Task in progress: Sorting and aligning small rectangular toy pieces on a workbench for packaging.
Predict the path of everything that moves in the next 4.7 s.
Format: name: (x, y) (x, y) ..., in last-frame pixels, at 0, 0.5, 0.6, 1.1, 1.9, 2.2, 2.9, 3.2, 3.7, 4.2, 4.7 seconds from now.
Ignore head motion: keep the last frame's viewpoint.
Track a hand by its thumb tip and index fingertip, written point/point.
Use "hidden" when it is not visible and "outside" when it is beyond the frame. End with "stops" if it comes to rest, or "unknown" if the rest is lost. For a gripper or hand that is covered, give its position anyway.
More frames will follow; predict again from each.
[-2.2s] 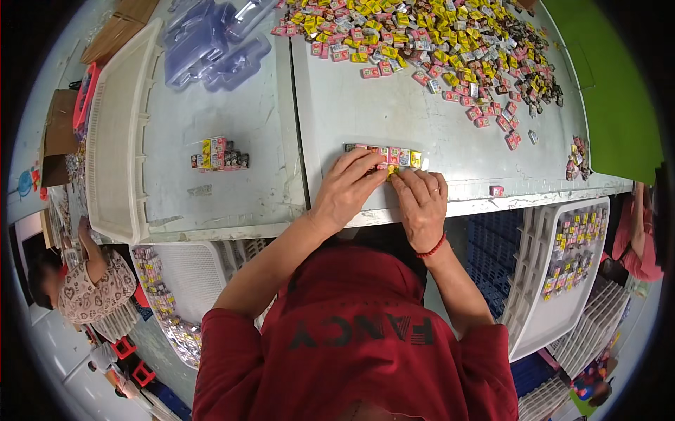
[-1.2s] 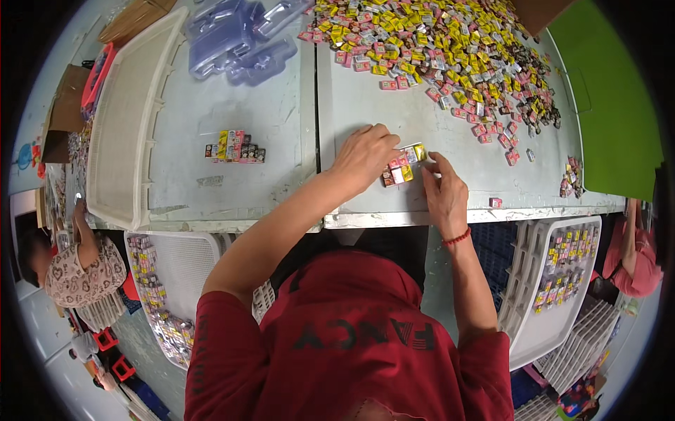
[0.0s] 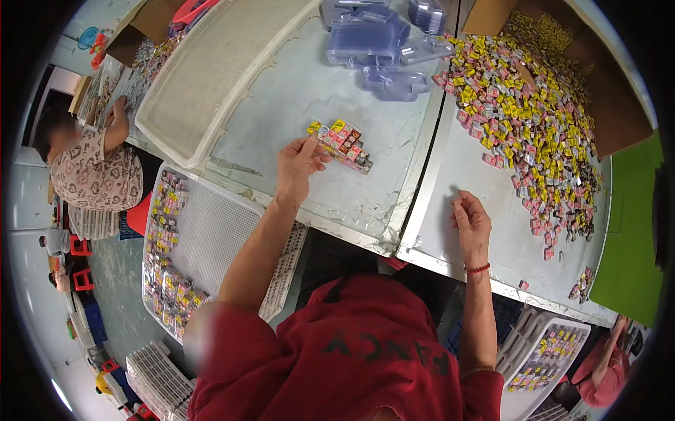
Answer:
clear blister tray filled with toy pieces: (339, 144) (340, 146) (340, 146) (345, 152) (357, 152) stops
clear plastic blister tray: hidden hidden hidden hidden hidden (396, 85) (384, 85) (380, 83) (459, 221) (469, 233) (469, 233)
left hand: (314, 134)/(320, 144) (324, 157)/(297, 134) (335, 168)/(333, 120) (342, 178)/(357, 133) (396, 102)/(396, 97) (388, 93)/(387, 89) (386, 82)/(382, 83) (382, 70)/(380, 69) (440, 242)/(452, 237) (494, 211)/(503, 206) (494, 198)/(497, 193)
right hand: (456, 205)/(457, 192) (450, 202)/(455, 188) (438, 197)/(443, 182) (424, 199)/(428, 185) (442, 223)/(446, 210) (440, 217)/(444, 205) (504, 260)/(520, 251) (514, 255)/(541, 258) (515, 198)/(533, 192) (530, 243)/(538, 236) (524, 227)/(527, 222)

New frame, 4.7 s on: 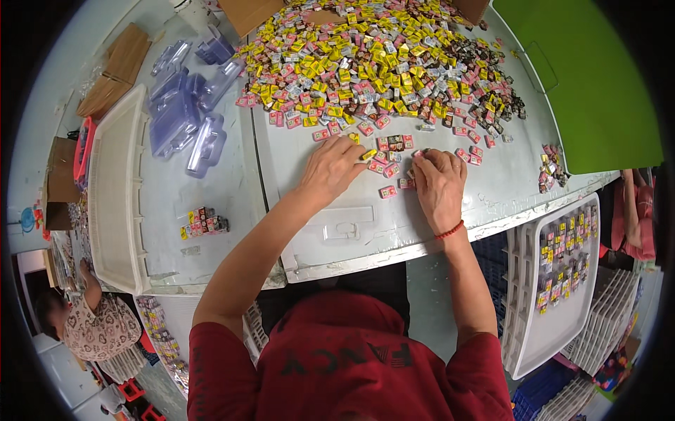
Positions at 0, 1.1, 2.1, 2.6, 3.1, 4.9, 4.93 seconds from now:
row of small colorful toy pieces: hidden (379, 145) (384, 141) (394, 142) stops
left hand: (361, 162)/(360, 155) (364, 157)/(363, 143) (373, 157)/(374, 136) (381, 155)/(385, 136) (387, 150)/(387, 130) (369, 155)/(375, 132) (371, 155)/(377, 132)
right hand: (418, 166)/(419, 158) (398, 155)/(406, 142) (404, 136)/(408, 125) (420, 139)/(425, 132) (423, 147)/(425, 141) (425, 151)/(424, 134) (425, 152)/(423, 134)

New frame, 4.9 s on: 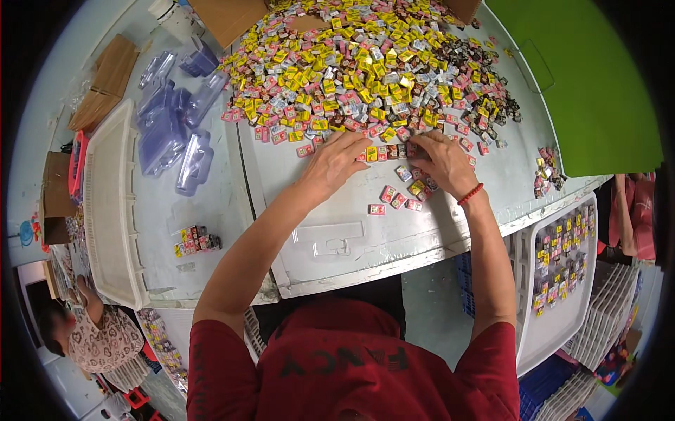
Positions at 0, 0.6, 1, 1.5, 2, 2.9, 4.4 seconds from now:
row of small colorful toy pieces: (385, 153) (388, 153) (391, 153) (393, 153) (395, 146) (390, 154) (338, 219)
left hand: (360, 165)/(365, 142) (363, 169)/(366, 146) (366, 169)/(369, 146) (369, 168)/(373, 146) (375, 160)/(377, 143) (368, 167)/(373, 152) (326, 252)/(316, 221)
right hand: (416, 160)/(414, 141) (402, 180)/(402, 165) (421, 150)/(428, 143) (419, 163)/(415, 141) (415, 153)/(403, 130) (408, 163)/(402, 144) (346, 251)/(357, 217)

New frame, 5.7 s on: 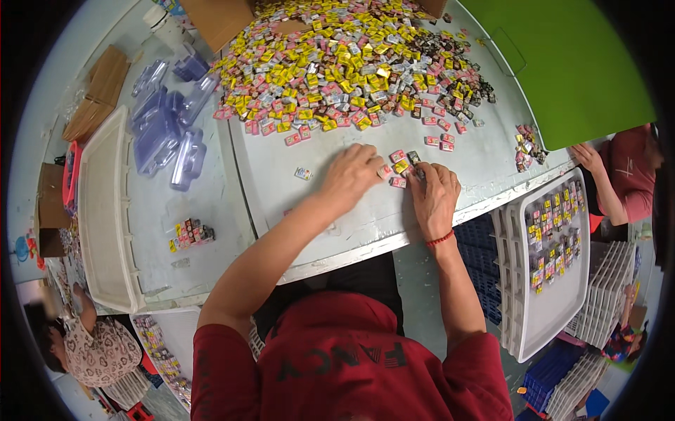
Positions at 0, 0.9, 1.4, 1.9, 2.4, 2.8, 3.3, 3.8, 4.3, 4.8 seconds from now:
clear plastic blister tray: (320, 219) (320, 219) (320, 219) (320, 219) (320, 219) (320, 219) (320, 219) (328, 212) stops
yellow and black toy pieces: (406, 163) (411, 148) (368, 153) (308, 163) hidden hidden hidden hidden hidden hidden
small white toy piece: hidden hidden hidden (409, 172) (333, 220) stops
left hand: (376, 181)/(380, 165) (401, 160)/(405, 149) (414, 160)/(412, 148) (327, 164)/(323, 155) (323, 232)/(325, 221) (322, 236)/(324, 221) (332, 249)/(328, 218) (334, 217)/(334, 203) (329, 217)/(331, 207) (335, 219)/(338, 203)
right hand: (414, 176)/(421, 164) (422, 174)/(425, 162) (429, 169)/(435, 161) (413, 178)/(416, 167) (341, 224)/(338, 214) (341, 230)/(336, 220) (345, 231)/(336, 218) (359, 210)/(356, 199) (359, 213)/(350, 196) (362, 218)/(349, 195)

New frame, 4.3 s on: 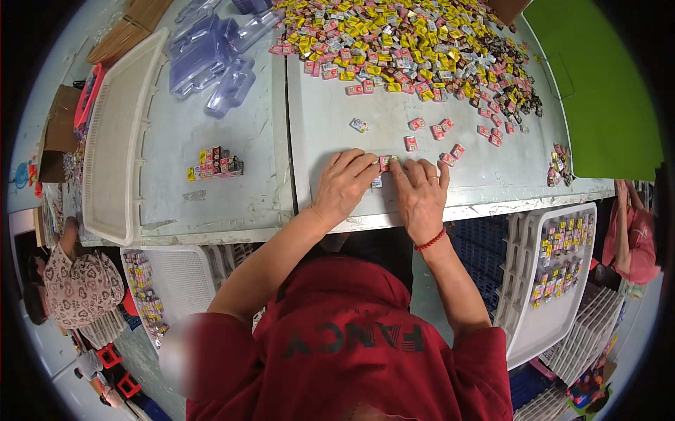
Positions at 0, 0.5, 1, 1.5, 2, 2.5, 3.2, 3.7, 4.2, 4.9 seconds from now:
clear plastic blister tray: (372, 171) (375, 169) (365, 173) (365, 164) (306, 168) (216, 162) stops
clear plastic blister tray: hidden hidden hidden hidden hidden hidden (229, 83) (243, 83) (239, 85) (358, 177)
row of small colorful toy pieces: (379, 163) (377, 160) (365, 167) (362, 165) (304, 170) (216, 164) stops
yellow and black toy pieces: hidden hidden (363, 183) (379, 173) (327, 161) (229, 146) hidden hidden hidden hidden
small white toy piece: (377, 182) (377, 182) (378, 182) (384, 160) (314, 148) (216, 146) hidden hidden hidden hidden
left hand: (370, 178)/(375, 168) (374, 181)/(383, 165) (339, 151)/(339, 145) (354, 156)/(351, 159) (290, 170)/(301, 174) (210, 171)/(223, 170) (243, 101)/(236, 99) (248, 86)/(246, 88) (238, 81)/(231, 87) (374, 205)/(375, 189)
right hand: (402, 180)/(398, 161) (402, 187)/(396, 160) (409, 191)/(411, 174) (395, 164)/(397, 150) (336, 143)/(329, 134) (234, 134)/(232, 129) (302, 167)/(300, 158) (321, 188)/(318, 181) (318, 188)/(314, 178) (433, 144)/(446, 122)

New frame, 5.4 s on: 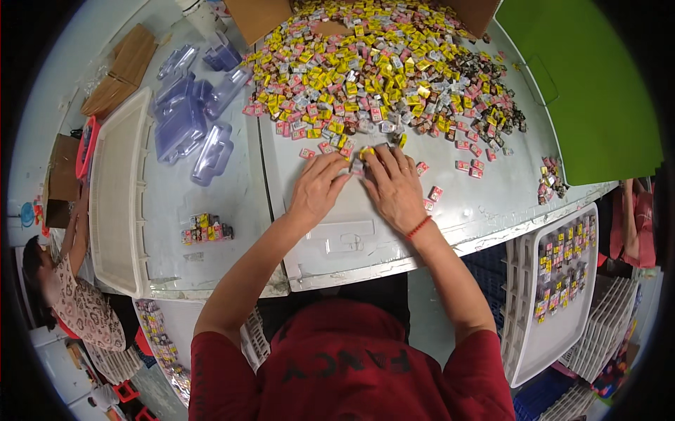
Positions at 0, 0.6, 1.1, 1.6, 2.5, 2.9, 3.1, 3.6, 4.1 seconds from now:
row of small colorful toy pieces: hidden hidden hidden (370, 159) (380, 180) (382, 194) (381, 199) stops
left hand: (346, 179)/(346, 165) (361, 184)/(362, 171) (355, 174)/(348, 172) (364, 170)/(364, 151) (377, 187)/(385, 171) (380, 202)/(384, 187) (379, 206)/(385, 190) (378, 208)/(381, 192) (372, 205)/(374, 184)
right hand: (368, 179)/(372, 152) (403, 165)/(406, 150) (384, 158)/(386, 148) (393, 162)/(394, 152) (406, 196)/(407, 190) (407, 188)/(409, 182) (401, 187)/(402, 182) (398, 197)/(396, 189) (407, 160)/(410, 149)

